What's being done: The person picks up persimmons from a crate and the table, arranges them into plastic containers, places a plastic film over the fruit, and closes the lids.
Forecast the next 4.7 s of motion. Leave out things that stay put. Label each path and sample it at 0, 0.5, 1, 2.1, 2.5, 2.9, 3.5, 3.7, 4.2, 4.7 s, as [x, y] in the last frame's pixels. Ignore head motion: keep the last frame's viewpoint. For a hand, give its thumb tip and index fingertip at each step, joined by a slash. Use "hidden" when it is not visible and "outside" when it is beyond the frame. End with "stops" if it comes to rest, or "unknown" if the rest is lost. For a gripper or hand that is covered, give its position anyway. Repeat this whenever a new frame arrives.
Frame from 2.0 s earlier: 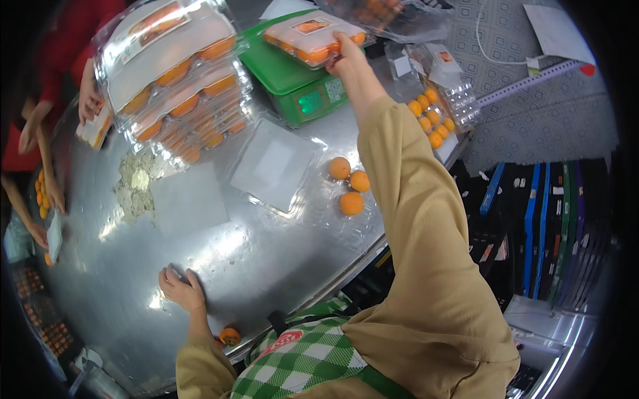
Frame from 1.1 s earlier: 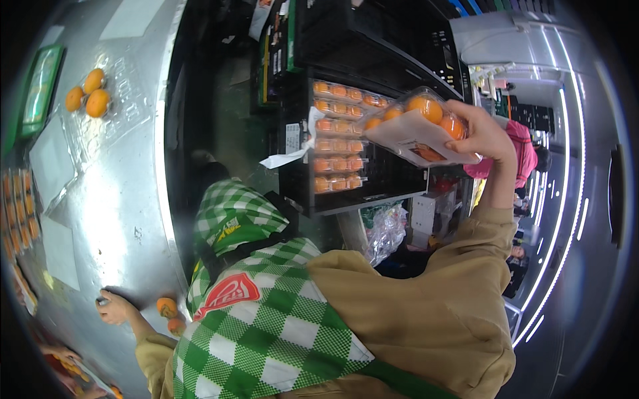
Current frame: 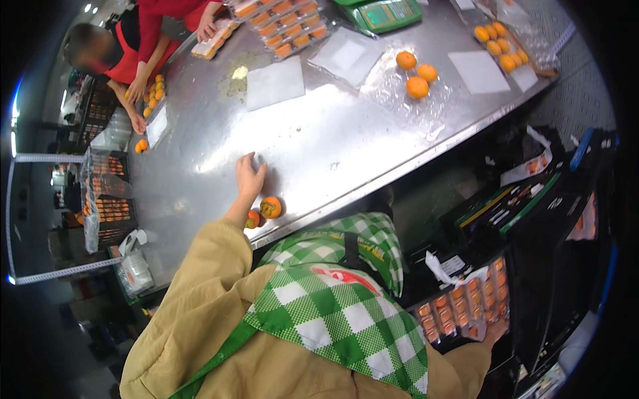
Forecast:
clear clamshell container with labelled lid: hidden hidden hidden [286, 143] [304, 140] [301, 135] [277, 128] [284, 126] [276, 127] [276, 127]
reddish-orange persimmon: hidden hidden hidden hidden hidden hidden [278, 157] [277, 153] [269, 146] [269, 146]
orange persimmon: hidden hidden hidden hidden hidden hidden [293, 163] [289, 166] [273, 163] [273, 163]
yellow-orange persimmon: hidden hidden hidden hidden hidden hidden [298, 136] [298, 142] [280, 147] [280, 147]
orange persimmon: hidden hidden hidden hidden hidden hidden [313, 118] [321, 126] [315, 130] [308, 136]
left hand: [266, 166]/[255, 154] [257, 129]/[245, 119] outside [261, 139]/[267, 124] [320, 112]/[325, 100] [258, 162]/[252, 135] [248, 142]/[244, 144] [252, 133]/[238, 134] [258, 150]/[254, 134] [268, 159]/[261, 143]
right hand: [488, 327]/[501, 318] [520, 233]/[523, 238] outside [309, 167]/[318, 175] [287, 214]/[285, 214] [343, 174]/[346, 167] [333, 113]/[340, 98] [350, 134]/[357, 121] [300, 141]/[291, 121] [282, 121]/[281, 118]

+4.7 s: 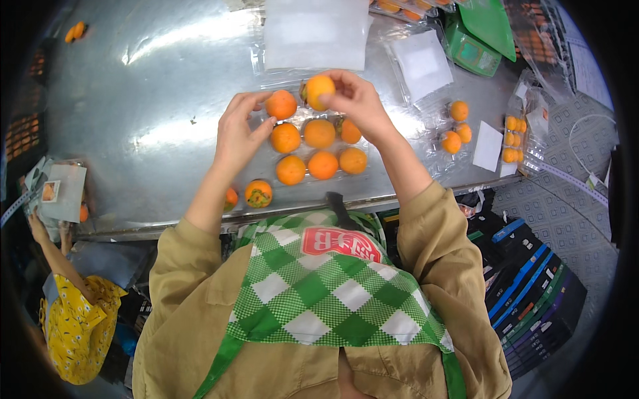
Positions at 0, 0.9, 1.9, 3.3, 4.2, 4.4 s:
reddish-orange persimmon: [281, 105] [270, 117] [277, 119] [281, 105] stops
orange persimmon: [318, 92] [350, 126] [331, 124] [325, 132] [314, 101] [314, 99]
left hand: [272, 121]/[270, 95] [244, 106]/[285, 93] [279, 137]/[275, 96] [320, 155]/[310, 113] [282, 119]/[283, 92] [284, 119]/[284, 92]
right hand: [326, 91]/[317, 79] [369, 107]/[336, 110] [320, 141]/[329, 106] [330, 142]/[319, 105] [321, 114]/[318, 87] [316, 114]/[321, 87]

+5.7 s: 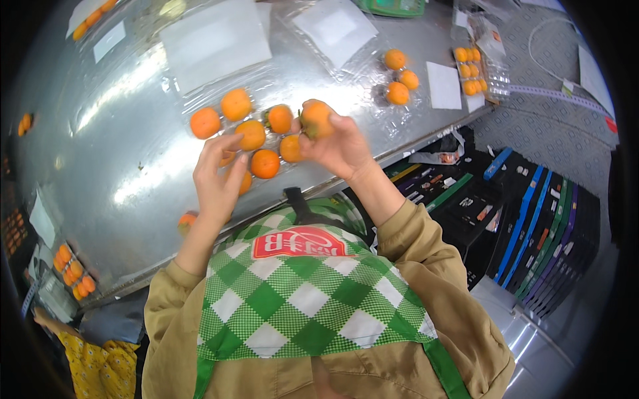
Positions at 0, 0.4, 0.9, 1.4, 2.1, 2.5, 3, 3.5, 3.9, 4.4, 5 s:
orange persimmon: [316, 119] [355, 136] [393, 125] [420, 104] [438, 88] [432, 88] [376, 69] [354, 74] [363, 73] stops
orange persimmon: [397, 93] [397, 93] [397, 93] [397, 93] [397, 93] [397, 93] [397, 93] [397, 93] [383, 96] [384, 89] [394, 105]
left hand: [241, 156]/[239, 138] [316, 162]/[316, 131] [382, 144]/[374, 109] [368, 114]/[355, 104] [319, 114]/[313, 107] [315, 123]/[300, 111] [349, 85]/[337, 65] [357, 107]/[355, 83] [367, 116]/[370, 85] [361, 84]/[369, 86] [387, 116]/[377, 85]
right hand: [333, 111]/[304, 106] [348, 153]/[356, 116] [381, 142]/[394, 112] [407, 121]/[416, 95] [427, 98]/[438, 84] [424, 101]/[430, 84] [372, 85]/[373, 60] [356, 86]/[343, 65] [391, 91]/[389, 70] [386, 104]/[386, 79] [389, 103]/[389, 78]

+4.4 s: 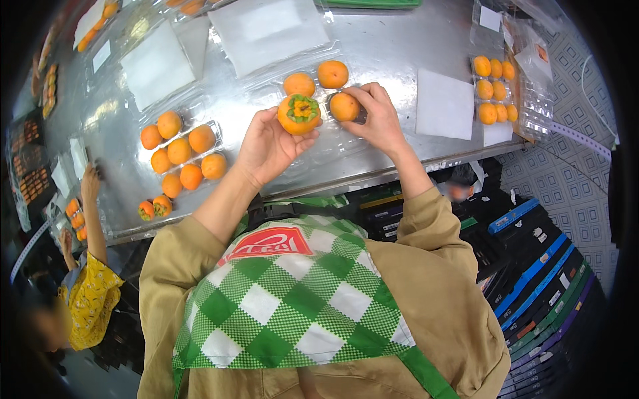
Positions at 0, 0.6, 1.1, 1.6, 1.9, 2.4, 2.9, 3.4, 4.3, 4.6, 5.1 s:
orange persimmon: [161, 161] [161, 161] [161, 161] [161, 161] [161, 161] [161, 161] [164, 160] [160, 179] [158, 180] [157, 187] [174, 175]
orange persimmon: [299, 114] [308, 134] [316, 118] [310, 118] stops
left hand: [277, 106]/[309, 103] [305, 146]/[310, 103] [314, 134]/[320, 103] [262, 160]/[256, 136] [210, 178]/[194, 162] [164, 178]/[154, 165] [180, 163]/[163, 146] [169, 189]/[167, 152] [175, 193]/[170, 155] [170, 198]/[169, 158] [179, 186]/[169, 151]
right hand: [348, 122]/[348, 92] [348, 122]/[349, 91] [348, 123]/[351, 93] [351, 120]/[352, 94] [347, 87]/[350, 61] [337, 76]/[340, 47] [194, 150]/[186, 130] [169, 183]/[168, 159] [167, 187]/[167, 160] [170, 169]/[171, 159] [186, 183]/[183, 144]

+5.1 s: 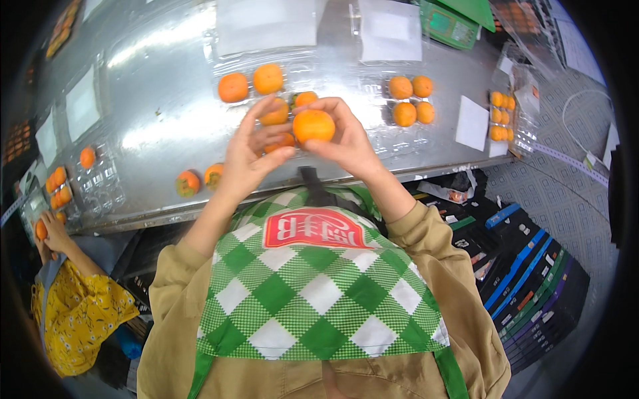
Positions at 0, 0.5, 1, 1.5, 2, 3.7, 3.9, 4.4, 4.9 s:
orange persimmon: [313, 127] [373, 119] [395, 123] [422, 139] [422, 141] [402, 183] [402, 174] [414, 147] [406, 141]
yellow-orange persimmon: [275, 111] [275, 111] [275, 111] [275, 111] [275, 111] [272, 112] [272, 112] [263, 121] [265, 127]
left hand: [288, 146]/[277, 104] [266, 142]/[265, 118] [263, 145]/[265, 124] [253, 143]/[254, 119] [257, 144]/[253, 115] [270, 124]/[255, 99] [268, 123]/[252, 99] [258, 135]/[241, 109] [253, 136]/[259, 107]
right hand: [308, 143]/[309, 101] [391, 125]/[362, 93] [409, 120]/[389, 103] [411, 150]/[424, 127] [411, 150]/[426, 134] [407, 208]/[382, 159] [413, 195]/[380, 146] [401, 152]/[420, 138] [399, 146]/[418, 133]

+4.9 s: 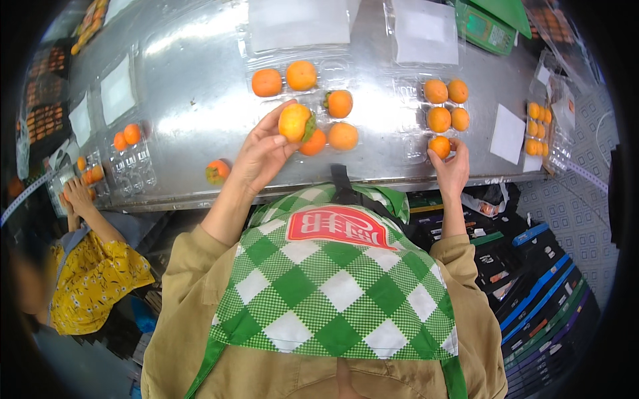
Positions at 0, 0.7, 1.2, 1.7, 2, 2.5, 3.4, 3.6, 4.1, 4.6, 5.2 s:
yellow-orange persimmon: [296, 123] [282, 126] [267, 119] [277, 132] [276, 132] [267, 130] [270, 127] [272, 127] [294, 136] [310, 134] [443, 96]
orange persimmon: [338, 103] [339, 107] [344, 104] [356, 126] [350, 139] [340, 117] [309, 108] [306, 106] stops
left hand: [283, 131]/[292, 103] [289, 146]/[268, 93] [266, 128]/[261, 100] [256, 131]/[280, 107] [255, 137]/[281, 109] [249, 137]/[264, 108] [277, 145]/[264, 105] [278, 146]/[263, 106] [289, 156]/[291, 114] [297, 148]/[298, 104] [269, 159]/[266, 138]
right hand: [433, 152]/[452, 140] [329, 126]/[334, 96] [343, 116]/[343, 85] [387, 104]/[341, 94] [364, 152]/[344, 96] [336, 138]/[341, 98] [313, 123]/[311, 92] [309, 120]/[310, 89] [298, 137]/[300, 111] [318, 146]/[316, 109] [460, 105]/[457, 86]

